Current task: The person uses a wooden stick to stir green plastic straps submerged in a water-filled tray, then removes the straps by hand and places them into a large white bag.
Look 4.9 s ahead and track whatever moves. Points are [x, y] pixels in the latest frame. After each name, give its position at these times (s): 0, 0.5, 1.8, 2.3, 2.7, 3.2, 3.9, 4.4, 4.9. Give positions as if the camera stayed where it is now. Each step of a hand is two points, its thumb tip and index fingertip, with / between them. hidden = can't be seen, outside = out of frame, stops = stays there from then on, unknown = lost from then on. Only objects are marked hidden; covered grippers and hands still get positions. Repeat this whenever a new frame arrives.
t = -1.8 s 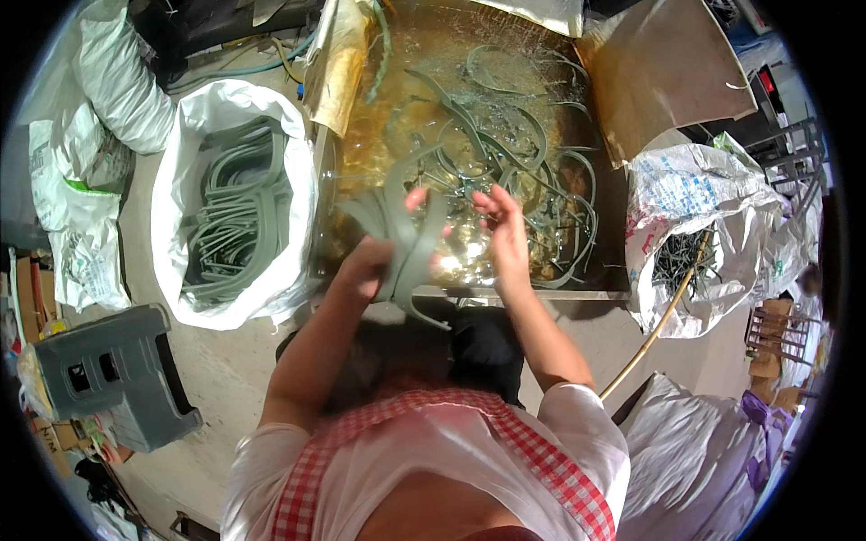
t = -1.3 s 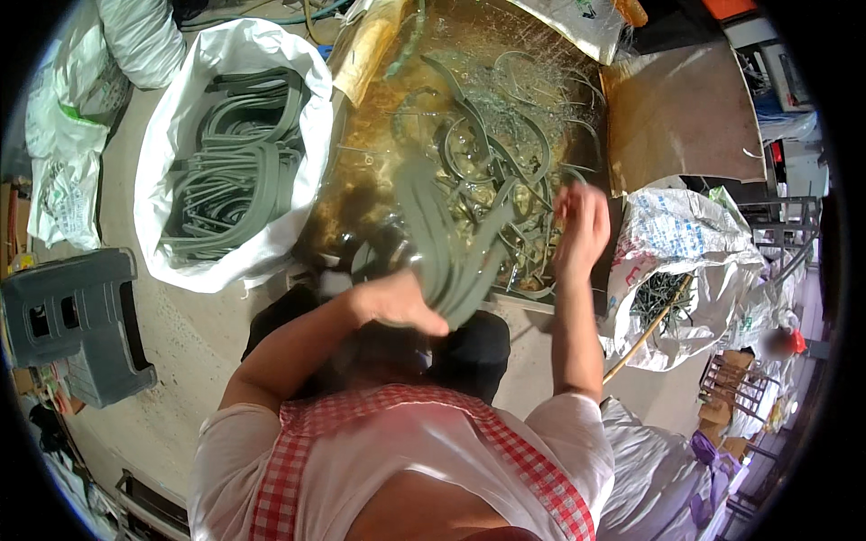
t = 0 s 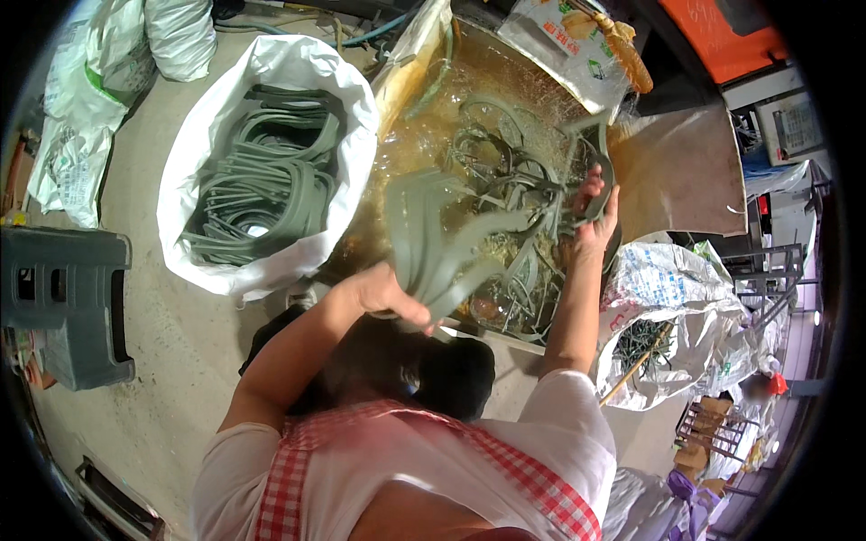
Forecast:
bundle of curved green plastic straps: [436, 250] [454, 227] [427, 169] [443, 245] [451, 246] [423, 225] [458, 228] [459, 236] [457, 259]
left hand: [427, 319]/[454, 290] [478, 271]/[478, 250] [446, 231]/[441, 201] [470, 242]/[473, 237] [452, 222]/[465, 223] [455, 229]/[454, 222] [477, 272]/[477, 251] [465, 244]/[471, 240] [436, 217]/[485, 215]
right hand: [612, 190]/[597, 167] [582, 223]/[570, 210] [627, 272]/[620, 273] [505, 267]/[520, 258] [471, 293]/[480, 256] [509, 253]/[518, 235] [543, 232]/[545, 224] [474, 271]/[500, 243] [471, 293]/[484, 269]

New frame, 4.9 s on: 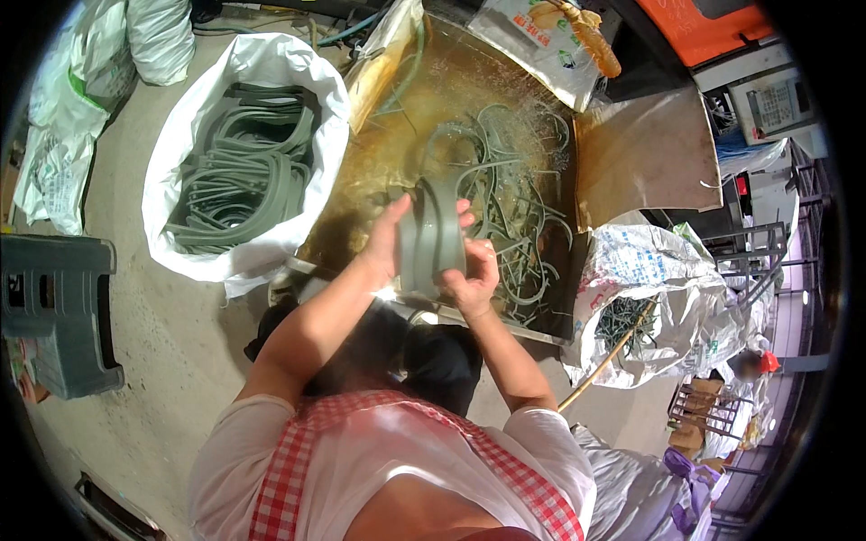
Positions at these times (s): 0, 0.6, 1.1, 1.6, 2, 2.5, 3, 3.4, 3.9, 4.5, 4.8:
bundle of curved green plastic straps: [430, 237] [443, 260] [423, 292] [426, 281] [471, 166] [461, 150] [447, 147] [416, 141] [421, 141] [437, 152] [424, 143]
left hand: [406, 194]/[455, 194] [435, 277]/[486, 267] [394, 290]/[476, 294] [399, 224]/[452, 231] [433, 210]/[407, 165] [427, 207]/[401, 151] [427, 208]/[411, 175] [412, 200]/[416, 190] [404, 197]/[406, 187] [409, 196]/[404, 185] [387, 183]/[378, 165]
right hand: [445, 270]/[457, 247] [450, 224]/[437, 189] [461, 281]/[436, 215] [450, 253]/[440, 217] [500, 197]/[506, 173] [512, 187]/[509, 166] [495, 183]/[501, 158] [554, 218]/[470, 194] [500, 243]/[453, 210] [521, 279]/[470, 257] [495, 280]/[466, 287]

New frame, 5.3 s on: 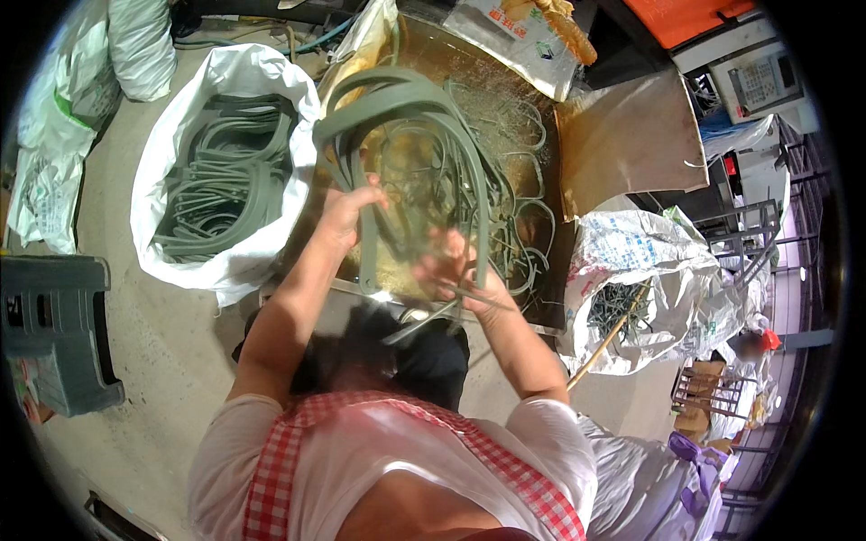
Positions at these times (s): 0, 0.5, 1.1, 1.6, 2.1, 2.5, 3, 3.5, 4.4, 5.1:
bundle of curved green plastic straps: [403, 135] [391, 149] [399, 148] [407, 144] [389, 144] [376, 142] [398, 158] [415, 185] [438, 197] [425, 187]
bunch of thin green plastic offcuts: [447, 303] [502, 280] [473, 293] [446, 304] [419, 295] [422, 294] [427, 292] [454, 312] [488, 337] [477, 327]
left hand: [376, 193]/[371, 168] [373, 192]/[389, 179] [383, 199]/[392, 192] [386, 193]/[400, 184] [391, 203]/[412, 194] [360, 186]/[366, 193] [392, 210]/[401, 222] [396, 222]/[381, 204] [414, 232]/[418, 231] [408, 219]/[422, 230]
right hand: [457, 258]/[444, 236] [528, 256]/[508, 225] [440, 232]/[432, 226] [458, 250]/[426, 232] [475, 264]/[449, 268] [542, 238]/[550, 245] [467, 279]/[425, 264] [528, 256]/[543, 259] [526, 316]/[480, 294] [516, 300]/[481, 284]

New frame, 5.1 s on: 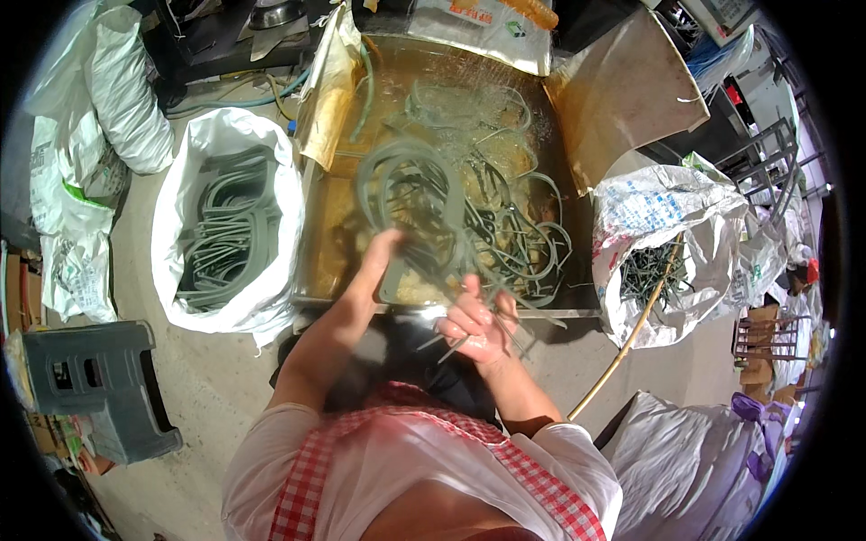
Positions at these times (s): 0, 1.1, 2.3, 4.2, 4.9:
bundle of curved green plastic straps: [413, 196] [417, 215] [418, 209] [287, 145] [196, 194]
bunch of thin green plastic offcuts: [476, 325] [534, 175] hidden hidden hidden
left hand: [403, 232]/[420, 238] [411, 257]/[411, 255] [389, 230]/[386, 225] [269, 221]/[237, 186] [173, 187]/[173, 167]
right hand: [514, 290]/[471, 281] [495, 156]/[513, 166] [561, 249]/[569, 246] [360, 182]/[357, 141] [212, 158]/[193, 154]

